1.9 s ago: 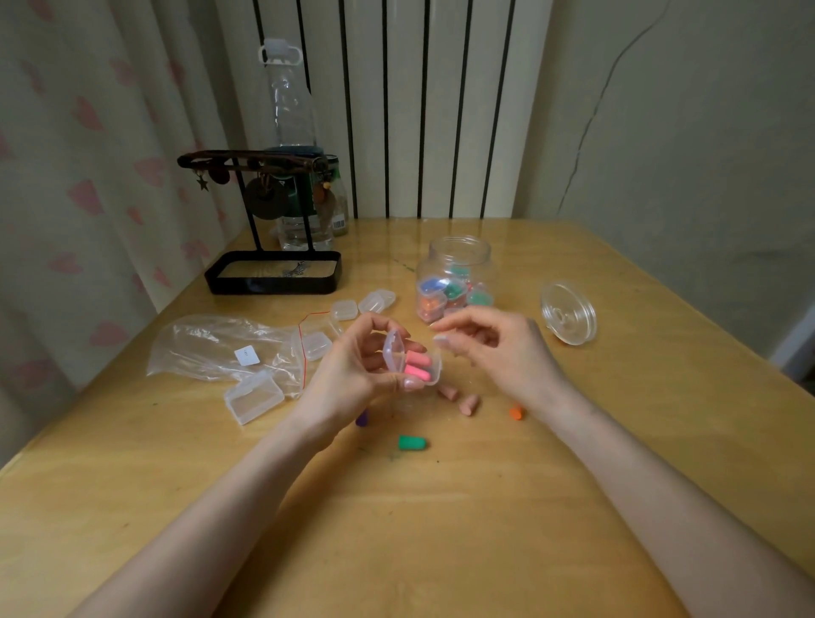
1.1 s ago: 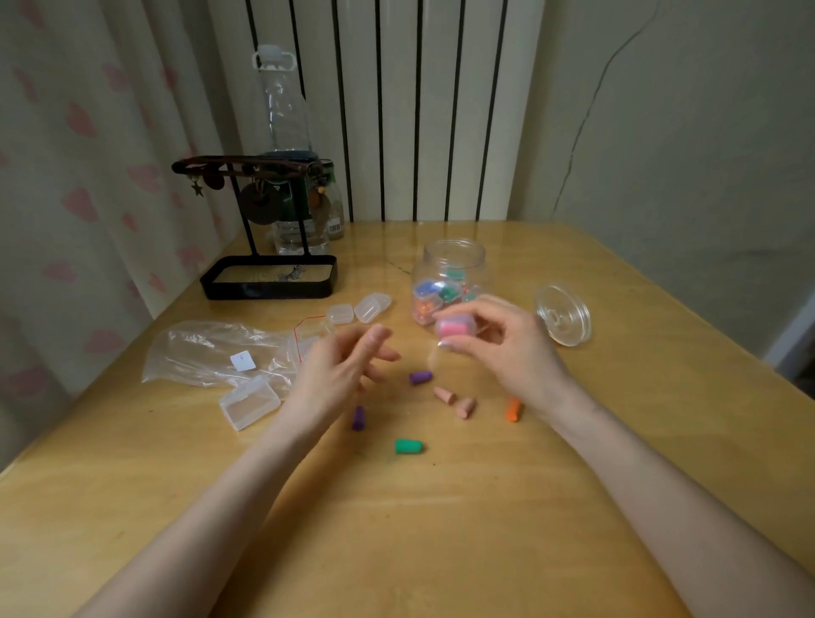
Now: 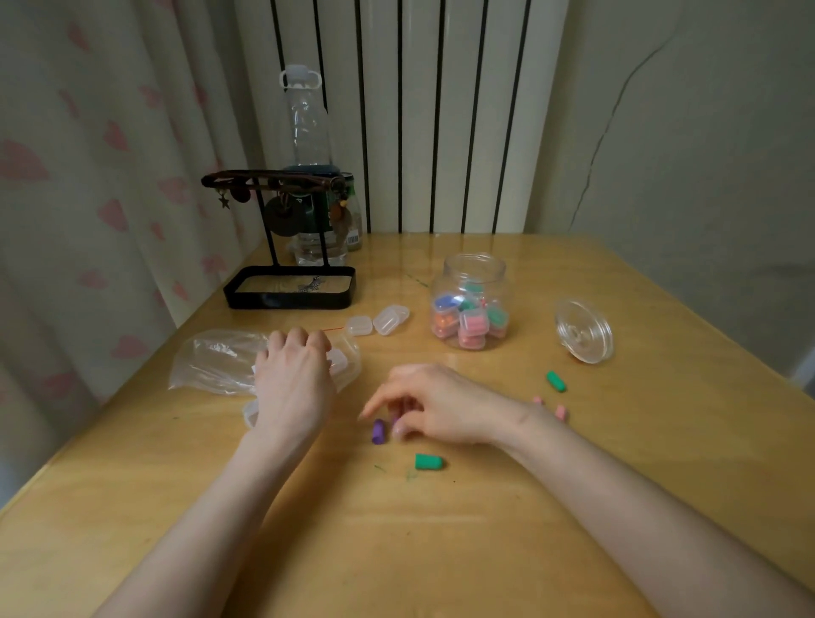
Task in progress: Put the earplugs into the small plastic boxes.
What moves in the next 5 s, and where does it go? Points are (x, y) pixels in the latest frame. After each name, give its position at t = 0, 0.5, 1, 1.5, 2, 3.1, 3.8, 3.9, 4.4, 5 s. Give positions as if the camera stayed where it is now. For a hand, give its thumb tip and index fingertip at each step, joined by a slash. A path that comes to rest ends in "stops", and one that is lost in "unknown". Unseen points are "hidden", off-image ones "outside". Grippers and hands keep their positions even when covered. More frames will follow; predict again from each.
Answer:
small clear plastic box: (336, 361) (341, 348) (413, 369) (416, 376) (420, 382) (430, 379) (434, 394) (437, 397) (430, 395) (411, 400)
purple foam earplug: (378, 432) (425, 373) (455, 359) (440, 378) (443, 386) (476, 332) (444, 399) (447, 403) (443, 399) (411, 403)
purple foam earplug: (440, 393) (438, 395) (463, 388) (453, 389) hidden (498, 340) (482, 350) (482, 345) (437, 386) (407, 394)
left hand: (322, 354)/(320, 337) (354, 347)/(331, 316) (422, 376)/(425, 348) (418, 379)/(430, 372) (424, 383)/(434, 384) (416, 356)/(439, 379) (415, 360)/(442, 409) (418, 361)/(441, 410) (414, 355)/(436, 411) (405, 364)/(421, 411)
right hand: (391, 432)/(360, 418) (424, 381)/(418, 369) (432, 372)/(438, 355) (425, 388)/(411, 351) (418, 398)/(403, 345) (467, 339)/(448, 301) (444, 365)/(440, 358) (450, 355)/(431, 327) (439, 380)/(425, 374) (413, 408)/(404, 382)

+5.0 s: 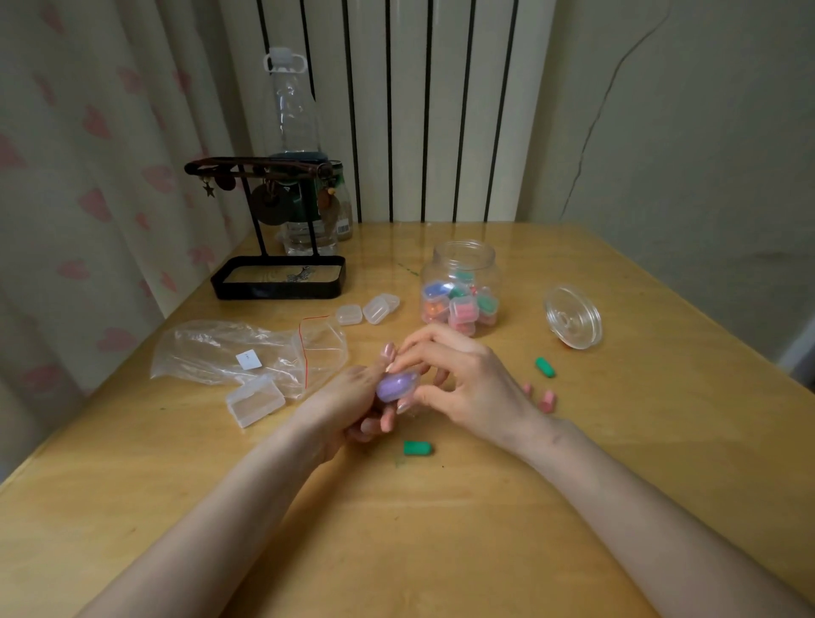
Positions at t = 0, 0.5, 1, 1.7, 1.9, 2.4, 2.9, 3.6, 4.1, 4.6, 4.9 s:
small clear plastic box: (397, 386) (479, 227) (491, 293) stops
small clear plastic box: (379, 307) (379, 307) (386, 319) (423, 358) (425, 355) (444, 360) (445, 360) (442, 373) (445, 378) (442, 373) (439, 373)
pink foam earplug: (527, 389) (527, 389) (527, 389) (545, 399) (550, 398) (474, 356) (466, 367) (468, 371) (474, 373) (461, 377) (458, 379)
pink foam earplug: (549, 400) (549, 400) (549, 400) (555, 410) (556, 407) (487, 358) (482, 368) (485, 377) (490, 376) (478, 381) (473, 382)
left hand: (394, 352)/(409, 397) (381, 332)/(367, 284) (398, 316)/(402, 302) (456, 388)/(428, 349) (447, 383)/(433, 346) (446, 364)/(455, 345) (453, 366)/(460, 359) (448, 387)/(461, 367) (465, 405)/(443, 367) (461, 385)/(449, 367) (446, 372)/(452, 369)
right hand: (401, 395)/(391, 369) (481, 226)/(484, 208) (554, 393)/(504, 398) (555, 427)/(531, 401) (548, 425)/(536, 397) (459, 371)/(439, 335) (457, 376)/(437, 338) (453, 378)/(433, 349) (459, 385)/(433, 350) (450, 385)/(434, 349) (440, 389)/(433, 342)

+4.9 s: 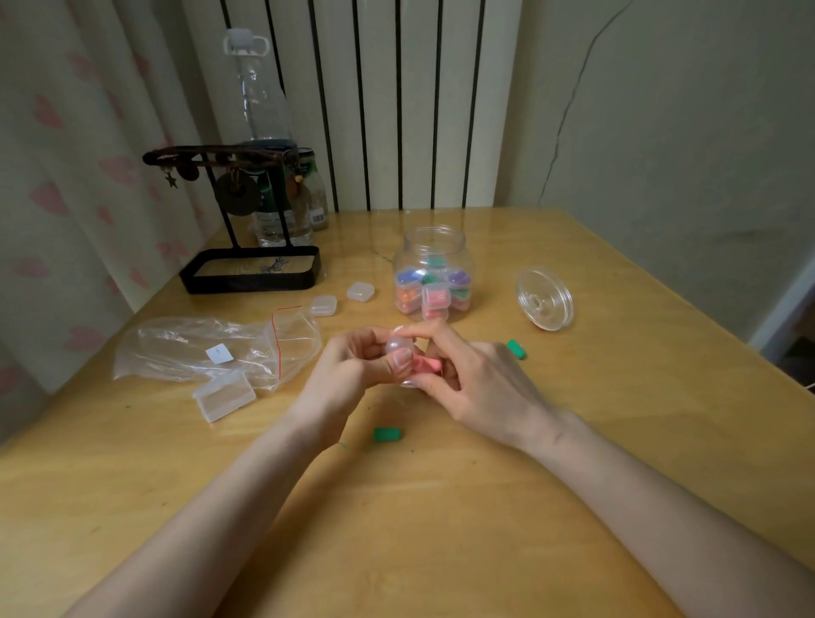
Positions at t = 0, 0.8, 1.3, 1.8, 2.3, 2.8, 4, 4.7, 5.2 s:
small clear plastic box: (401, 358) (425, 343) (415, 338) (417, 340) (414, 339) (413, 336) (374, 332) (293, 306) (296, 329)
pink foam earplug: (422, 363) (471, 327) (474, 305) (431, 350) (428, 351) hidden hidden hidden hidden
pink foam earplug: (434, 366) hidden hidden (445, 330) (426, 342) (419, 339) hidden hidden hidden
orange foam earplug: (492, 397) (492, 397) (492, 397) (492, 397) (492, 397) (492, 397) (442, 364) (520, 309) (527, 319)
left hand: (413, 358)/(419, 355) (404, 340)/(417, 325) (424, 363)/(413, 325) (425, 371)/(414, 336) (429, 371)/(417, 338) (432, 364)/(411, 308) (385, 332)/(390, 333) (287, 307)/(291, 295) (277, 316)/(316, 323)
right hand: (407, 374)/(398, 328) (447, 333)/(440, 341) (456, 315)/(460, 309) (431, 343)/(427, 329) (426, 347)/(428, 339) (415, 341)/(424, 334) (430, 384)/(425, 370) (518, 327)/(506, 304) (527, 324)/(510, 311)

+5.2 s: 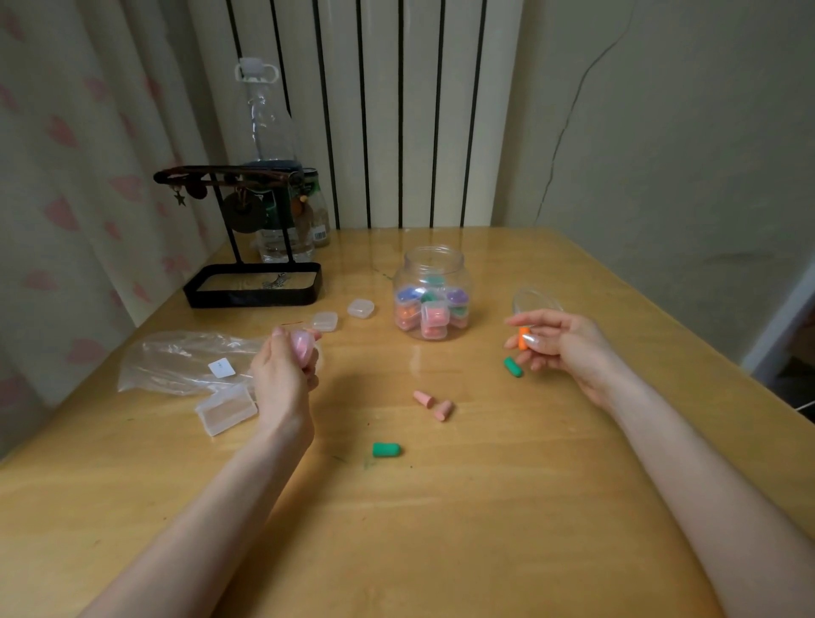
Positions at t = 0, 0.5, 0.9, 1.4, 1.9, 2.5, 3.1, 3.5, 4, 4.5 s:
small clear plastic box: (299, 345) (401, 380) (373, 352) (335, 337) (403, 223) (442, 281) stops
small clear plastic box: (325, 321) (325, 321) (325, 321) (325, 321) (325, 321) (325, 321) (348, 299) (416, 364) (417, 372) (412, 378)
beige foam earplug: (424, 399) (424, 399) (424, 399) (424, 399) (452, 371) (486, 339) (475, 353) (466, 364) (455, 378) hidden
beige foam earplug: (444, 410) (444, 410) (444, 410) (444, 410) (469, 379) (496, 344) (480, 360) (468, 371) (452, 387) hidden
orange foam earplug: (523, 338) (513, 357) (506, 338) (469, 386) stops
left hand: (281, 332)/(319, 339) (397, 401)/(409, 372) (375, 364)/(369, 335) (336, 344)/(328, 328) (410, 218)/(398, 211) (374, 228)/(374, 222) (355, 307)/(349, 284) (428, 381)/(426, 357) (412, 367)/(434, 370) (415, 373)/(427, 374)
right hand: (523, 342)/(507, 329) (499, 344)/(495, 345) (501, 351)/(493, 322) (467, 395)/(424, 371) (422, 412)/(426, 406) (486, 338)/(466, 332) (454, 363)/(453, 365) (445, 341)/(427, 344) (408, 395)/(409, 351) (409, 402)/(392, 350)

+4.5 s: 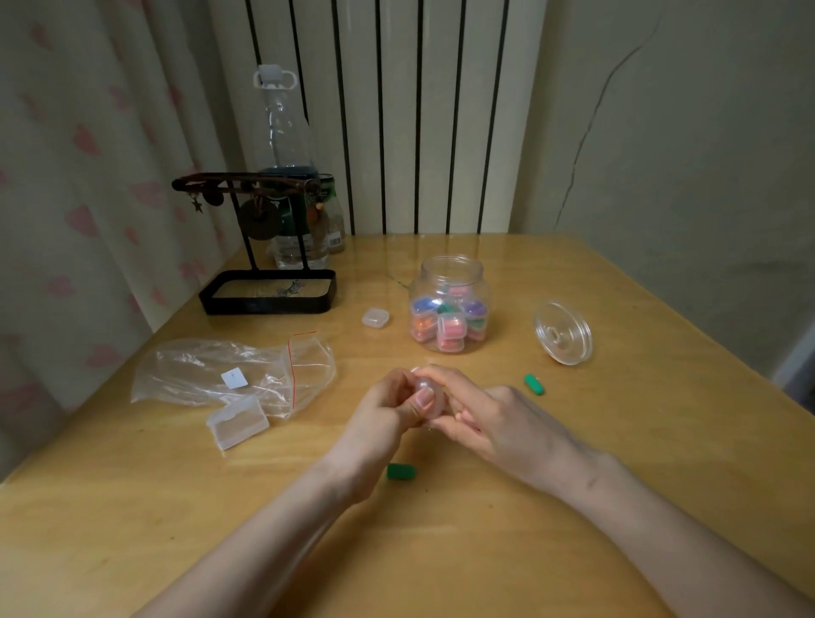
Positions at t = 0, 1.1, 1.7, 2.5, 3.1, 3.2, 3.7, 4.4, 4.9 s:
small clear plastic box: (429, 399) (433, 411) (429, 404) (420, 405) (416, 387) (410, 387) (425, 273) (459, 281) (459, 281)
beige foam earplug: hidden hidden (500, 350) (439, 402) hidden hidden hidden hidden hidden
orange foam earplug: hidden hidden hidden hidden hidden hidden hidden (604, 374) (484, 442)
left hand: (431, 391)/(444, 392) (422, 382)/(434, 412) (420, 378)/(437, 415) (420, 368)/(439, 413) (429, 383)/(440, 396) (418, 385)/(429, 393) (434, 273)/(426, 268) (392, 319)/(392, 309) (346, 366)/(348, 358)
right hand: (425, 422)/(408, 367) (447, 387)/(438, 388) (489, 348)/(463, 348) (432, 403)/(424, 390) (446, 382)/(453, 317) (489, 360)/(489, 323) (563, 342)/(556, 332) (595, 335)/(585, 352) (459, 505)/(452, 469)

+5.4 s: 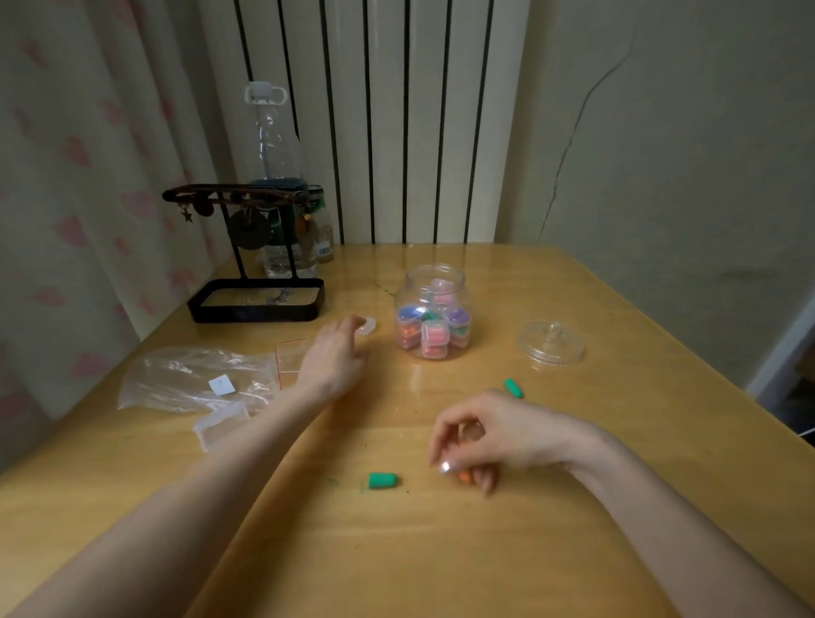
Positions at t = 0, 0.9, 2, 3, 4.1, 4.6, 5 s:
small clear plastic box: (364, 326) (425, 390) (415, 392) (412, 383) (428, 391) (419, 385) (419, 376)
orange foam earplug: (465, 477) (465, 402) (465, 398) (462, 378) (452, 368) (439, 386) (432, 375)
orange foam earplug: (460, 428) (453, 397) (448, 397) (444, 391) (447, 398) (441, 393) (435, 386)
left hand: (368, 348)/(362, 317) (437, 404)/(433, 377) (429, 402)/(418, 380) (419, 393)/(404, 365) (435, 410)/(416, 369) (427, 401)/(407, 364) (421, 393)/(408, 349)
right hand: (439, 469)/(433, 466) (419, 403)/(420, 365) (413, 409)/(426, 374) (424, 410)/(429, 389) (447, 377)/(447, 363) (433, 402)/(434, 389) (426, 406)/(434, 351)

